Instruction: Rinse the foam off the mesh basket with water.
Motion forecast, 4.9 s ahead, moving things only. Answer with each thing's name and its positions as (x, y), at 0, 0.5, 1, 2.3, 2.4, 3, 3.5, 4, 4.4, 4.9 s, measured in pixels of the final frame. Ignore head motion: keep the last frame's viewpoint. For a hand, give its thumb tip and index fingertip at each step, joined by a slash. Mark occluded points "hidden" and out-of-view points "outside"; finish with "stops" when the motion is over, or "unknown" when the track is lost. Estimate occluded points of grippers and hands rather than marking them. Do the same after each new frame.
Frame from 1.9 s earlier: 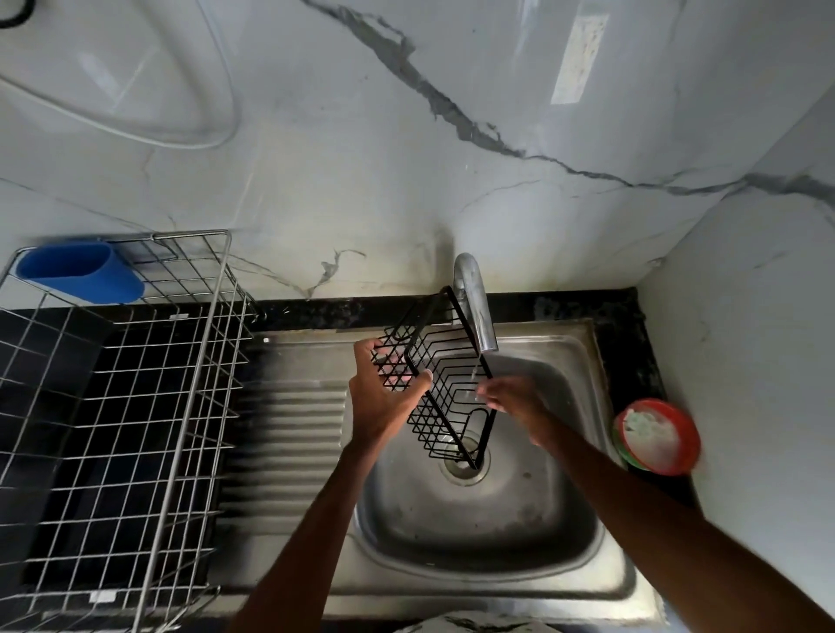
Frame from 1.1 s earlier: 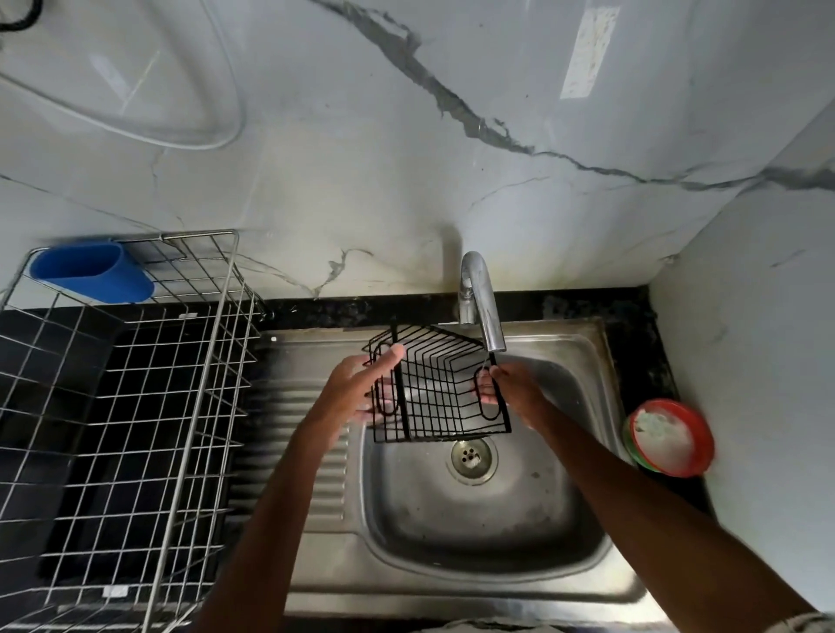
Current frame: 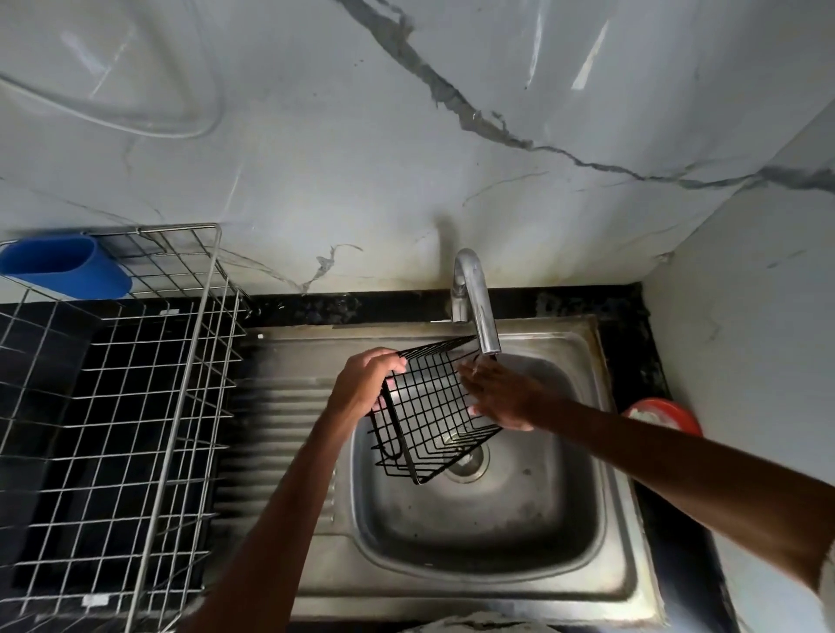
black wire mesh basket: (433, 410) (433, 404) (432, 424) (432, 410) (432, 406) (436, 407) (452, 427) (462, 424) (440, 406) (445, 405)
left hand: (403, 365)/(410, 365) (403, 361)/(409, 357) (403, 381)/(404, 387) (405, 375)/(410, 366) (406, 384)/(409, 368) (410, 414)/(397, 385) (417, 406)/(406, 415) (451, 414)/(428, 419) (442, 416)/(407, 399) (450, 421)/(410, 401)
right hand: (490, 416)/(481, 384) (468, 392)/(458, 354) (466, 406)/(448, 374) (459, 418)/(454, 420) (462, 409)/(462, 425) (472, 409)/(475, 417) (474, 379)/(460, 389) (467, 358)/(459, 354) (476, 428)/(451, 391) (441, 353)/(439, 345)

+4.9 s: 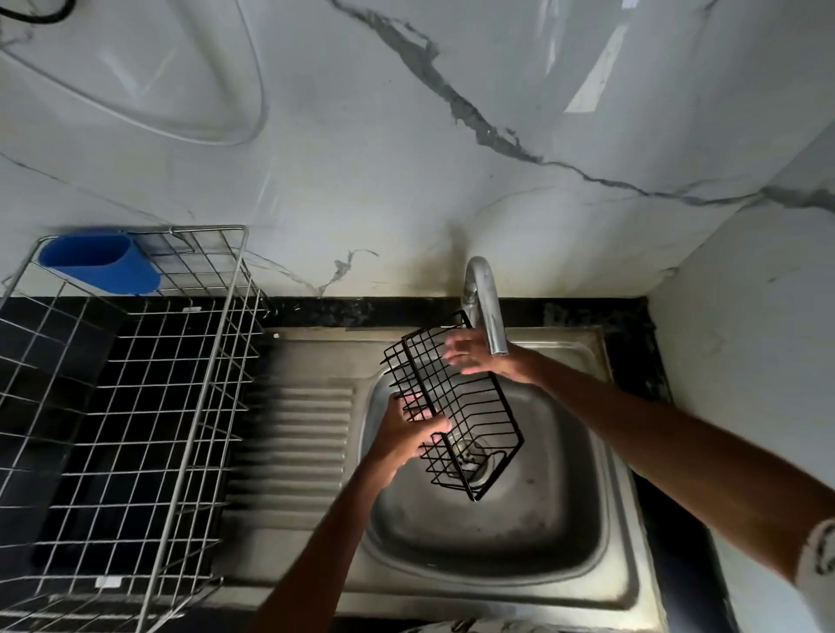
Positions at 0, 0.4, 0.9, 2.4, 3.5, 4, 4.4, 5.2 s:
black wire mesh basket: (453, 406) (448, 401) (457, 411) (485, 407) (487, 407) (483, 406) (485, 392) (472, 423)
left hand: (457, 421)/(418, 402) (461, 418)/(410, 390) (460, 416)/(414, 397) (446, 403)/(460, 403) (452, 392)/(462, 383) (447, 385)/(456, 384) (447, 368)/(458, 370) (440, 391)/(443, 404)
right hand: (450, 354)/(448, 350) (494, 403)/(483, 428) (469, 403)/(453, 364) (463, 381)/(476, 352) (504, 349)/(471, 360) (498, 357)/(460, 388) (472, 395)/(449, 407) (475, 366)/(465, 367)

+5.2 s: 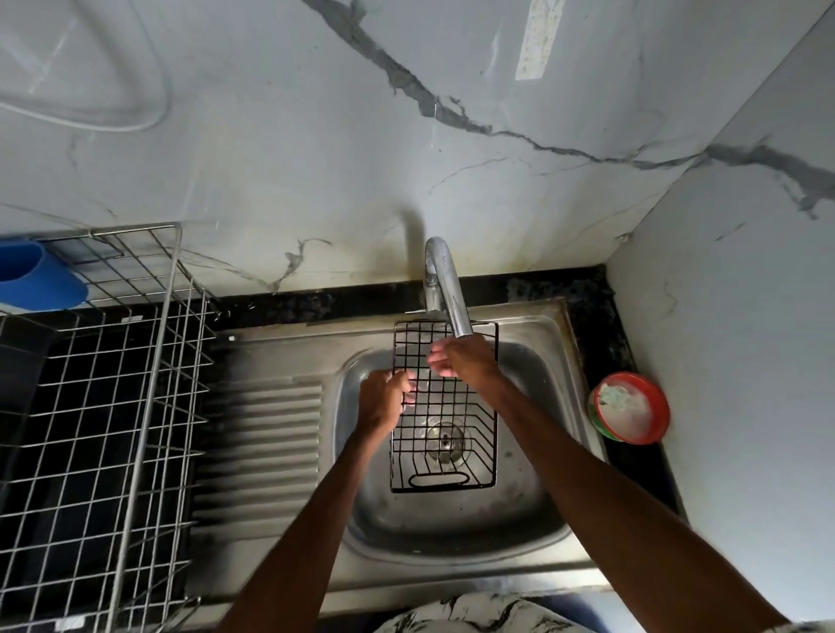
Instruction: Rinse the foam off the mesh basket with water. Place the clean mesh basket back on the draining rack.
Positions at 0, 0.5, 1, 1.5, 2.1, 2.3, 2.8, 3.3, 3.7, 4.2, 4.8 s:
black wire mesh basket: (445, 407) (448, 396) (427, 414) (414, 410) (398, 427) (396, 427) (412, 419) (422, 451) (428, 461) (415, 455) (349, 370)
chrome tap lever: (416, 312) (416, 312) (416, 312) (416, 312) (420, 310) (428, 313) (429, 297) stops
left hand: (409, 379)/(414, 391) (405, 385)/(421, 381) (388, 386)/(392, 394) (372, 385)/(375, 394) (355, 406)/(370, 413) (354, 409)/(369, 414) (371, 397)/(371, 413) (411, 411)/(362, 411) (408, 418)/(389, 420) (401, 440)/(419, 433) (308, 449)/(305, 374)
right hand: (443, 350)/(434, 351) (446, 386)/(440, 386) (459, 353)/(452, 350) (451, 300)/(449, 312) (434, 303)/(422, 311) (432, 302)/(415, 311) (446, 326)/(442, 327) (409, 446)/(407, 424) (412, 484)/(447, 395) (396, 481)/(462, 376) (400, 397)/(452, 322)

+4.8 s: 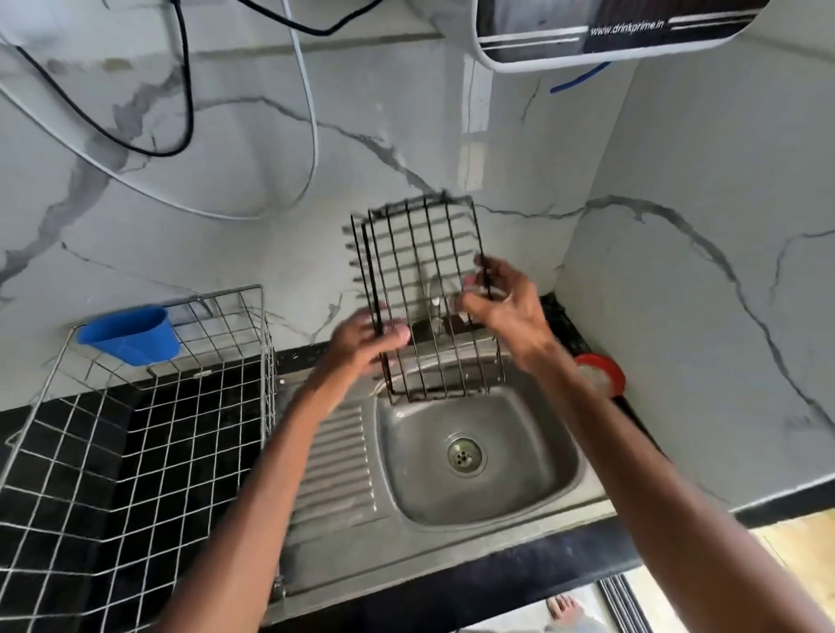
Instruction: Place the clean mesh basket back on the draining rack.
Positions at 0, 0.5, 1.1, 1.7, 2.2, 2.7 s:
black wire mesh basket: (425, 298) (417, 363) (378, 368) (285, 318) (140, 395) (167, 477)
left hand: (411, 338)/(398, 310) (399, 396)/(387, 382) (357, 387)/(340, 385) (254, 340)/(237, 325) (102, 400)/(89, 387) (144, 478)/(135, 470)
right hand: (455, 304)/(472, 269) (431, 370)/(464, 340) (371, 345)/(428, 313) (297, 299)/(342, 274) (144, 360)/(212, 351) (201, 441)/(229, 433)

